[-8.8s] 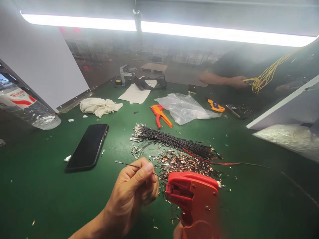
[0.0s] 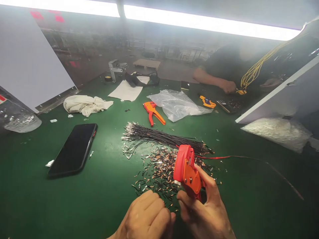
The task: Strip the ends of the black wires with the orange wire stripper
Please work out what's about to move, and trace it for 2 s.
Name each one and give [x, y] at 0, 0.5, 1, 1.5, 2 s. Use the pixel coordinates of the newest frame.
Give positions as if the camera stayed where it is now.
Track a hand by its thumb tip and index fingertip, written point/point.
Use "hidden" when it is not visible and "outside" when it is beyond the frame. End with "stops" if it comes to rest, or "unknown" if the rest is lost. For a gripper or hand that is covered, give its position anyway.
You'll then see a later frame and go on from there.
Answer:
orange and red wire stripper: [188, 174] [191, 170] [192, 169] [204, 163] [190, 172]
left hand: [166, 207]/[164, 233] [167, 212]/[167, 235] [166, 207]/[163, 231] [164, 207]/[162, 224] [161, 207]/[165, 218]
right hand: [183, 194]/[192, 167] [183, 194]/[177, 190] [189, 191]/[178, 187] [192, 184]/[185, 183] [177, 202]/[174, 187]

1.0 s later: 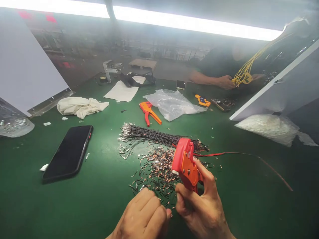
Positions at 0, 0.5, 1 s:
orange and red wire stripper: [187, 167] [198, 161] [185, 170]
left hand: [161, 205]/[159, 228] [159, 205]/[158, 222] [156, 205]/[161, 216]
right hand: [185, 188]/[173, 185] [187, 182]/[180, 180] [172, 199]/[169, 186]

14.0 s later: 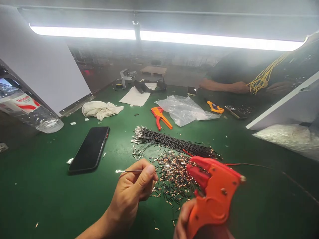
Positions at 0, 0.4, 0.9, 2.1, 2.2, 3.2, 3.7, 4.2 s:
orange and red wire stripper: hidden [241, 192] [231, 190] [263, 195] [255, 193] hidden hidden hidden
single black wire: [137, 171] [153, 224] hidden hidden [186, 222] outside [167, 214] hidden
left hand: [155, 166]/[154, 185] [177, 213]/[178, 232] [176, 213]/[169, 233] unknown

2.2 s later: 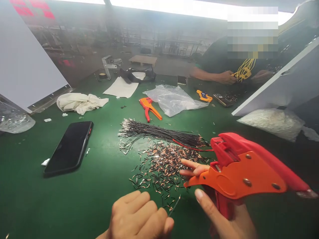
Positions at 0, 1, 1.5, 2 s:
single black wire: [172, 211] [179, 232] [151, 208] hidden
left hand: [167, 215]/[157, 227] [167, 237]/[163, 228] [139, 208]/[140, 214] [137, 194]/[136, 223]

